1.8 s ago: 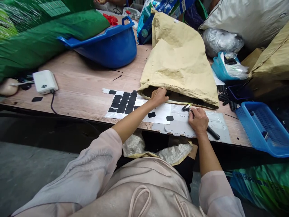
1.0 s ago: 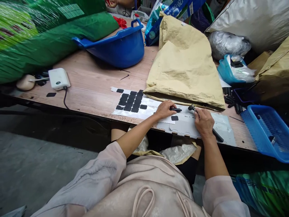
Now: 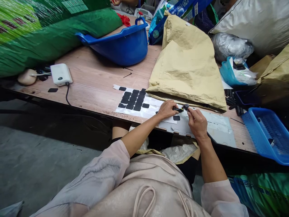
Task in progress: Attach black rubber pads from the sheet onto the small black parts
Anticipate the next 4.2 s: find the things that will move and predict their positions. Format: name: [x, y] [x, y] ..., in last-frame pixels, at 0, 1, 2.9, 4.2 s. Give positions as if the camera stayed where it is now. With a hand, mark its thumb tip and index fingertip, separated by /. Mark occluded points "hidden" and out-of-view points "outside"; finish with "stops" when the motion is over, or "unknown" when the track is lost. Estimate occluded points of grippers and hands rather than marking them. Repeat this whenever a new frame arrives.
small hammer with black handle: [199, 124] [205, 124] stops
slim black plastic part: [178, 110] [179, 117] hidden hidden
left hand: [177, 112]/[178, 110] [179, 119]/[179, 117] [176, 99]/[174, 100] [176, 114]/[177, 111]
right hand: [189, 112]/[187, 108] [194, 113]/[193, 110] [194, 114]/[193, 110] [195, 113]/[193, 107]

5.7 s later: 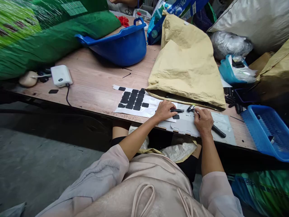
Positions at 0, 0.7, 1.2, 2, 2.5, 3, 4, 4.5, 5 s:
small hammer with black handle: [206, 122] [206, 122] [207, 122] [206, 122] [205, 124] [198, 124] [204, 121] stops
slim black plastic part: hidden hidden hidden [176, 104] [176, 111] [175, 112] [176, 111] hidden hidden
left hand: [176, 113]/[175, 111] [162, 142]/[162, 141] [176, 138]/[177, 136] [175, 106]/[174, 104] [175, 114]/[175, 111] [176, 114]/[174, 112] [176, 113]/[174, 111] [168, 148]/[169, 145] [176, 127]/[175, 127]
right hand: [196, 112]/[194, 109] [196, 112]/[194, 109] [195, 112]/[194, 109] [196, 113]/[194, 109] [194, 112]/[192, 107] [185, 114]/[182, 109] [193, 112]/[191, 109] stops

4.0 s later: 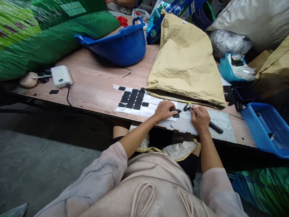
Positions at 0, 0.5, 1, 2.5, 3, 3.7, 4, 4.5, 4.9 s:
left hand: [176, 112]/[174, 110] [169, 147]/[169, 144] [176, 125]/[175, 126] [177, 113]/[176, 109] [177, 112]/[177, 109] [176, 112]/[176, 109] [178, 111]/[178, 109] [161, 141]/[162, 138] [173, 141]/[173, 140]
right hand: [192, 111]/[190, 108] [192, 111]/[191, 108] [192, 111]/[191, 108] [187, 109]/[184, 104] [187, 110]/[184, 106] [193, 110]/[191, 107] stops

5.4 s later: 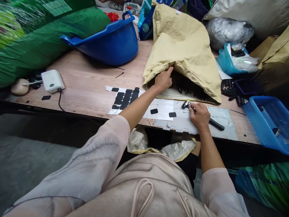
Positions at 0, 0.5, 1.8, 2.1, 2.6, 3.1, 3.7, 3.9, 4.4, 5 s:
small hammer with black handle: [204, 116] [204, 117] [197, 119] [198, 120] [204, 118] stops
slim black plastic part: hidden hidden [173, 107] [173, 107] [173, 108] [176, 131] hidden hidden hidden hidden
left hand: [171, 79]/[173, 70] [171, 93]/[170, 91] [174, 110]/[174, 108] [174, 110]/[174, 108] [172, 111]/[173, 108] [176, 133]/[176, 130] [160, 145]/[161, 142] [169, 146]/[171, 144] [171, 83]/[173, 77] [173, 95]/[176, 92]
right hand: [190, 108]/[189, 105] [190, 108]/[189, 105] [183, 109]/[180, 105] [185, 110]/[182, 106] [191, 108]/[189, 105] stops

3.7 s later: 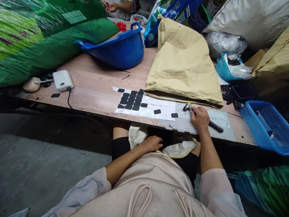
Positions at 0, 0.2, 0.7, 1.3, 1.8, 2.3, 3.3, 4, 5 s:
small hammer with black handle: [204, 119] [204, 119] [203, 119] [203, 119] [203, 119] [207, 119] [197, 120] [205, 119] [205, 119]
yellow woven sack: [184, 64] [184, 64] [185, 59] [186, 62] [183, 63] stops
slim black plastic part: hidden hidden hidden hidden [177, 99] [177, 108] [176, 108] [176, 108] hidden
left hand: [161, 146]/[162, 143] [171, 145]/[172, 143] [173, 86]/[175, 81] [175, 97]/[178, 95] [175, 101]/[174, 97] [174, 110]/[174, 108] [175, 110]/[174, 108] [175, 111]/[174, 107] [165, 140]/[164, 141]
right hand: [191, 110]/[190, 107] [191, 110]/[190, 108] [191, 111]/[190, 108] [191, 111]/[189, 108] [191, 110]/[190, 108] [196, 109]/[194, 106] [186, 109]/[183, 106] [194, 110]/[192, 106] [193, 109]/[192, 107]

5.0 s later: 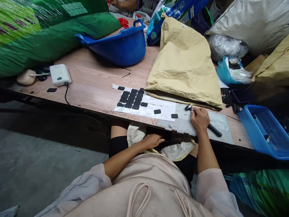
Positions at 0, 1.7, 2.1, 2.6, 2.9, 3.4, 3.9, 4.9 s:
small hammer with black handle: [204, 121] [203, 121] [204, 121] [203, 119] [199, 120] [198, 120] [204, 119] [202, 119]
right hand: [193, 111]/[192, 109] [192, 112]/[191, 109] [193, 113]/[194, 109] [193, 111]/[193, 109] [188, 111]/[186, 105] [187, 111]/[185, 106] [192, 110]/[191, 107] [191, 112]/[190, 110]

